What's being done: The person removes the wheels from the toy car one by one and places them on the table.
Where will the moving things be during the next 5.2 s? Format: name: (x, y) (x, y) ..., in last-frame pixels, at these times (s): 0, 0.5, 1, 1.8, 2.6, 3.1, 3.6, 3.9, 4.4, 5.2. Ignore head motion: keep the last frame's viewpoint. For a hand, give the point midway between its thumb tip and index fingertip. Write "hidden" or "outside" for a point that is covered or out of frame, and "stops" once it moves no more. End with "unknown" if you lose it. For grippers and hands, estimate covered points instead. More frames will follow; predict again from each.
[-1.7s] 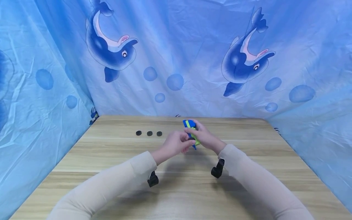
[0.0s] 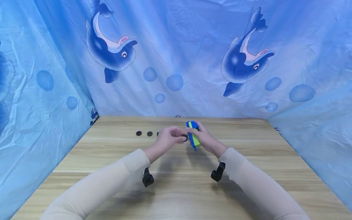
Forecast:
blue and green toy car: (194, 134) (194, 135) (196, 137) (196, 139) (194, 141) (195, 142) (195, 143) (194, 143) (192, 143) (190, 147)
black toy wheel: (185, 137) (174, 138) (150, 130) (129, 129) (128, 133) stops
left hand: (182, 137) (170, 136) (144, 129) (122, 128) (122, 132) (121, 133) (121, 130) (129, 130) (152, 130) (182, 135)
right hand: (186, 125) (186, 127) (188, 129) (188, 131) (185, 133) (186, 134) (186, 135) (185, 135) (183, 136) (178, 142)

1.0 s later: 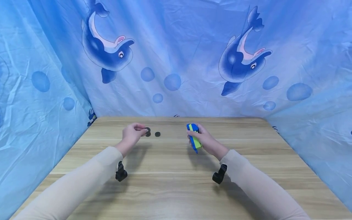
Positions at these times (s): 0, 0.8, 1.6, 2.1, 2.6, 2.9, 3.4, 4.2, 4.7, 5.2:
blue and green toy car: (194, 137) (194, 139) (192, 141) (193, 142) (193, 143) (192, 143) (190, 142) (188, 147) (185, 139) (183, 131)
black toy wheel: (147, 130) (126, 130) (126, 134) stops
left hand: (142, 129) (120, 128) (119, 132) (118, 133) (118, 130) (126, 130) (150, 130) (180, 135) (175, 132) (170, 126)
right hand: (186, 128) (186, 131) (183, 133) (184, 134) (184, 134) (183, 134) (181, 136) (176, 142) (185, 138) (192, 132)

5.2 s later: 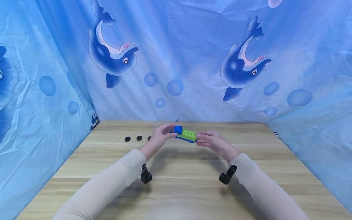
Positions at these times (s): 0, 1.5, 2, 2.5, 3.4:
left hand: (173, 130) (177, 132) (178, 134) (177, 136) (175, 133)

